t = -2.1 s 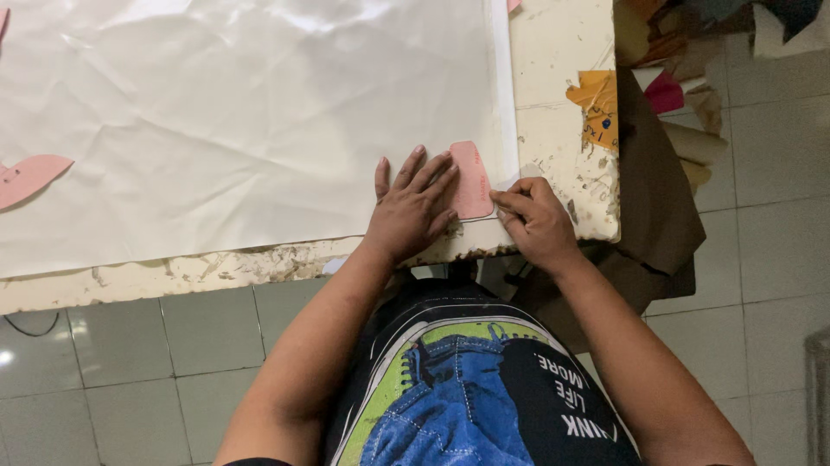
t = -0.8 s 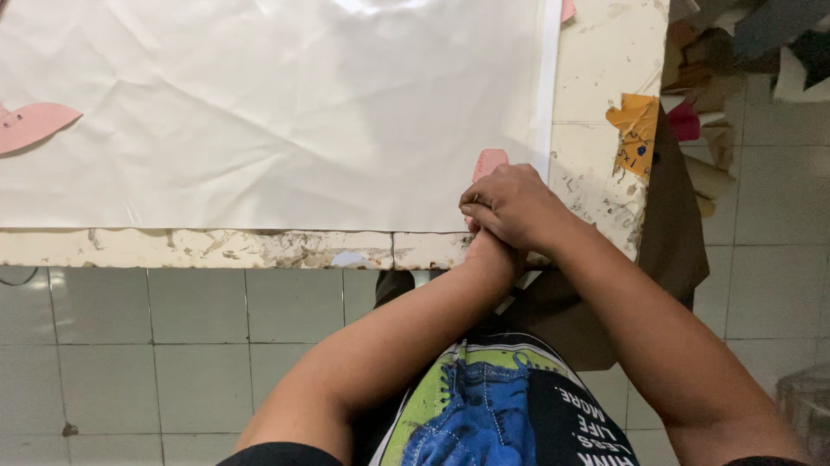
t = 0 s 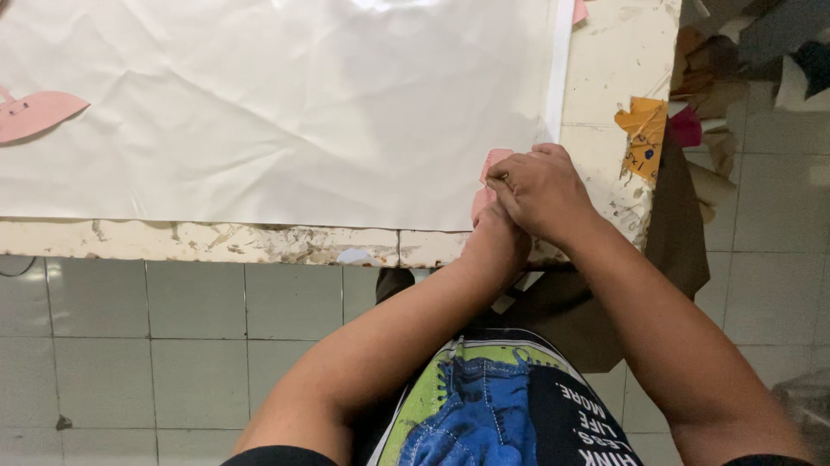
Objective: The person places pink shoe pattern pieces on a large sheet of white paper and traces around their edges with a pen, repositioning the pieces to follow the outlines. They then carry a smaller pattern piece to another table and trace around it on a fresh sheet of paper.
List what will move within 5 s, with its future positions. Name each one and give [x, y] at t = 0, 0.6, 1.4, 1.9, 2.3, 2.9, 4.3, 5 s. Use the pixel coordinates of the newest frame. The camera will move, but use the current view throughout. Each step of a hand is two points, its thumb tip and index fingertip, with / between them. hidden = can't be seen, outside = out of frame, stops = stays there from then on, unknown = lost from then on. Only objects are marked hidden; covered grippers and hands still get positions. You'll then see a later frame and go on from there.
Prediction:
small pink tapered pattern piece: [497, 186] [496, 188] [502, 190] [504, 190] [504, 188] [501, 192] [446, 187] [446, 187]
thin yellowish pen: [499, 179] [495, 166] [540, 188] [528, 234] [497, 236] [545, 194] hidden hidden
left hand: [511, 242]/[507, 228] [507, 233]/[506, 217] [497, 220]/[497, 205] [478, 203]/[482, 208] [480, 201]/[486, 202] [477, 210]/[486, 187] [435, 220]/[431, 177] [437, 222]/[430, 178]
right hand: [496, 185]/[493, 180] [486, 173]/[488, 173] [535, 194]/[535, 190] [529, 240]/[527, 232] [494, 238]/[493, 230] [528, 200]/[527, 191] [478, 229]/[471, 188] [478, 228]/[472, 198]

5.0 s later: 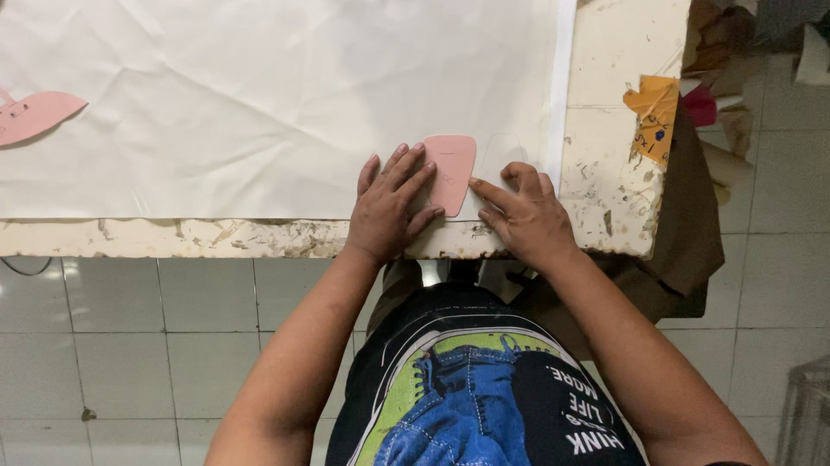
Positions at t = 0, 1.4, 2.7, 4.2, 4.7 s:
thin yellowish pen: hidden [433, 186] [446, 160] [498, 170] [475, 220]
left hand: [439, 210]/[431, 165] [490, 236]/[489, 212] [495, 217]/[495, 204] [445, 190]/[450, 191] [439, 190]/[444, 199]
right hand: [482, 215]/[474, 185] [433, 194]/[433, 193] [441, 167]/[442, 161] [489, 173]/[494, 169] [470, 223]/[473, 219]

